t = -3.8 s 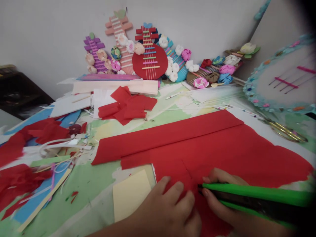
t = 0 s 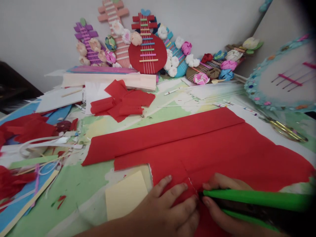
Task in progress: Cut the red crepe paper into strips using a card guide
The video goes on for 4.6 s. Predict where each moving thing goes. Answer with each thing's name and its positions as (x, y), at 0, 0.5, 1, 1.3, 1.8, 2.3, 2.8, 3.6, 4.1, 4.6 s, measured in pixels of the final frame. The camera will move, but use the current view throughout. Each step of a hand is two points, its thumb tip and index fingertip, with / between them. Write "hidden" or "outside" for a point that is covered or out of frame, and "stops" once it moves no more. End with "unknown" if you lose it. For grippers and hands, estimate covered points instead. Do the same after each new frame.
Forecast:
green and black utility knife: (257, 206) (260, 196) (257, 203) (256, 202) (259, 204) (263, 197) (257, 199) (255, 205) (256, 204) (258, 204)
left hand: (196, 218)/(197, 213) (193, 220)/(196, 213) (192, 223)/(197, 213) stops
right hand: (204, 194)/(207, 199) (209, 192)/(212, 195) (206, 196)/(210, 199) (204, 196)/(211, 200) (206, 197)/(210, 197) (209, 198)/(211, 204) (206, 199)/(211, 204) (206, 203)/(210, 204) (210, 205)/(215, 205) (209, 208)/(211, 206)

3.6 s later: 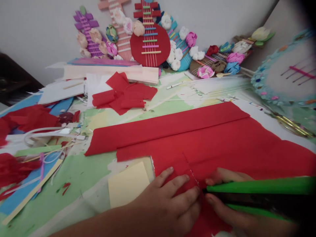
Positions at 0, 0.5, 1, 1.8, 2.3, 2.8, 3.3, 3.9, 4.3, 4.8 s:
green and black utility knife: (259, 197) (260, 195) (262, 195) (263, 203) (262, 201) (261, 203) (263, 192) (267, 190) (265, 203) (260, 215)
left hand: (193, 213)/(199, 205) (195, 210)/(198, 204) (194, 211)/(198, 204) (195, 212)/(198, 204) (195, 209)/(198, 204) (196, 210)/(198, 206) (194, 213)/(198, 204) (194, 211)/(199, 204) (200, 224)/(202, 216) (199, 223)/(199, 216)
right hand: (207, 194)/(212, 195) (212, 196)/(216, 196) (211, 199)/(213, 197) (209, 195)/(209, 194) (212, 193)/(217, 196) (208, 194)/(210, 194) (211, 191)/(213, 192) (214, 197)/(215, 199) (211, 198)/(213, 197) (212, 202)/(216, 202)

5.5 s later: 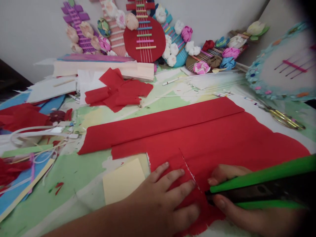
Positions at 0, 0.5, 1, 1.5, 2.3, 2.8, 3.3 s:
green and black utility knife: (261, 188) (259, 207) (259, 193) (258, 190) (261, 185) (256, 153) (253, 148)
left hand: (190, 222)/(194, 209) (190, 222)/(197, 210) (190, 222)/(197, 210) (190, 220)/(196, 210) (187, 236)/(199, 208) (184, 233)/(201, 220) outside/(202, 219)
right hand: (209, 196)/(213, 193) (207, 201)/(209, 195) (206, 201)/(209, 194) (205, 196)/(210, 194) (207, 201)/(214, 201) (216, 186)/(221, 186) (225, 188)/(227, 188)

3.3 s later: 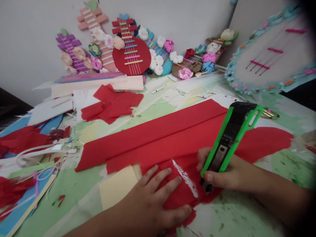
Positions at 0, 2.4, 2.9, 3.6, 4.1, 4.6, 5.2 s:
green and black utility knife: (229, 140) (212, 146) (208, 143) stops
gold-handled scissors: (267, 113) (267, 113) hidden hidden (241, 115) (212, 135) (218, 142)
large red crepe paper sheet: (184, 145) (184, 145) (184, 145) (184, 145) (177, 151) (177, 144) (174, 140)
right hand: (201, 177)/(206, 178) (213, 124)/(195, 120) (251, 100)/(247, 103) unknown

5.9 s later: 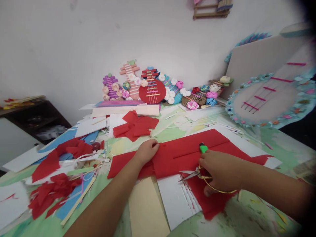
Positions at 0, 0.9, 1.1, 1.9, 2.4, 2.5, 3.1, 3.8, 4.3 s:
green and black utility knife: (206, 153) (220, 141) (236, 129) (253, 139) stops
gold-handled scissors: (202, 174) (230, 153) (244, 133) (207, 179) (204, 175) (204, 175) (198, 173) (192, 174) (188, 172)
left hand: (161, 144)/(159, 146) (171, 169)/(172, 163) (173, 174)/(174, 167) (173, 175)/(174, 162) (174, 175)/(175, 162) unknown
right hand: (208, 195)/(208, 175) (230, 151)/(233, 154) (250, 136)/(253, 138) (211, 190)/(211, 180) (209, 190)/(208, 179) (208, 188)/(209, 178) (204, 185)/(204, 177) (197, 182)/(198, 176) (194, 184)/(196, 176)

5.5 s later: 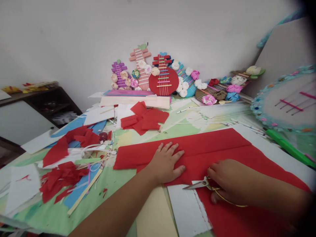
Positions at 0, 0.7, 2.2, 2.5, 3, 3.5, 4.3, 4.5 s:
gold-handled scissors: (209, 184) (212, 185) (209, 187) (204, 188) (198, 186) (199, 186) (201, 187) (201, 188)
right hand: (212, 196)/(215, 185) (219, 196)/(220, 188) (212, 201)/(217, 190) (207, 202)/(212, 190) (199, 201)/(209, 188) (202, 198)/(210, 190) (207, 189)/(212, 189) (206, 198)/(213, 191)

